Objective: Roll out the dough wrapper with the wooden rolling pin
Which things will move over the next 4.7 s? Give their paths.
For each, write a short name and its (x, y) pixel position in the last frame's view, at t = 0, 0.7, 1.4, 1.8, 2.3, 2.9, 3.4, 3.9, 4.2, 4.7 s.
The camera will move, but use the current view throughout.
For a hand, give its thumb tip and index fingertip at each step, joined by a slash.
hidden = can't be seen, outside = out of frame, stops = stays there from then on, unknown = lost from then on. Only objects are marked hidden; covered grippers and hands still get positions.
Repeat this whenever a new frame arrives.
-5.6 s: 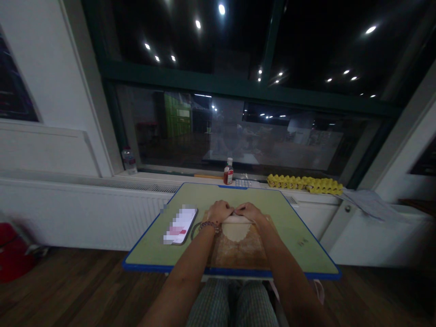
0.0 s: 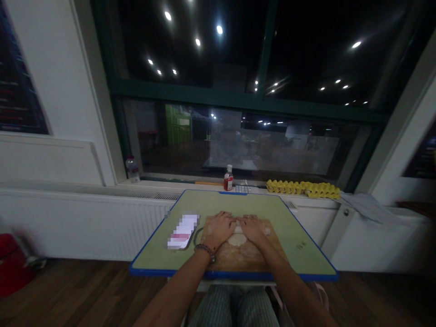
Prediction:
wooden rolling pin: (238, 230) (238, 230) (237, 223) (239, 222) (239, 219) (237, 217) (237, 220) stops
left hand: (233, 222)/(236, 222) (234, 221)/(235, 217) (242, 230)/(237, 212) (239, 222)/(234, 212) (228, 212)/(226, 212) (227, 211)/(227, 212) (228, 214)/(227, 213) (227, 212)/(227, 213) (233, 217)/(232, 220) (234, 217)/(233, 220)
right hand: (242, 222)/(239, 220) (241, 221)/(239, 217) (239, 213)/(238, 211) (249, 212)/(246, 213) (252, 214)/(250, 214) (249, 214)/(249, 215) (251, 218)/(248, 217) (238, 224)/(236, 218) stops

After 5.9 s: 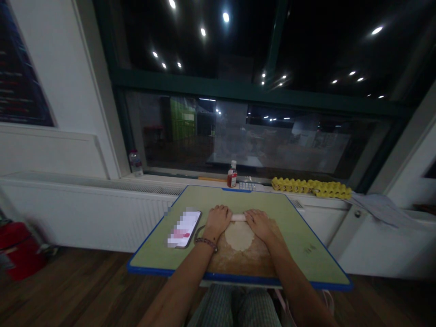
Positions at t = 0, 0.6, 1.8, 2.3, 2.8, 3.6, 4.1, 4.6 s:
left hand: (229, 212)/(227, 213) (229, 212)/(228, 216) (228, 212)/(227, 215) (228, 212)/(227, 215) (227, 210)/(227, 209) (228, 210)/(229, 208) (229, 208)/(231, 205) (236, 215)/(231, 204)

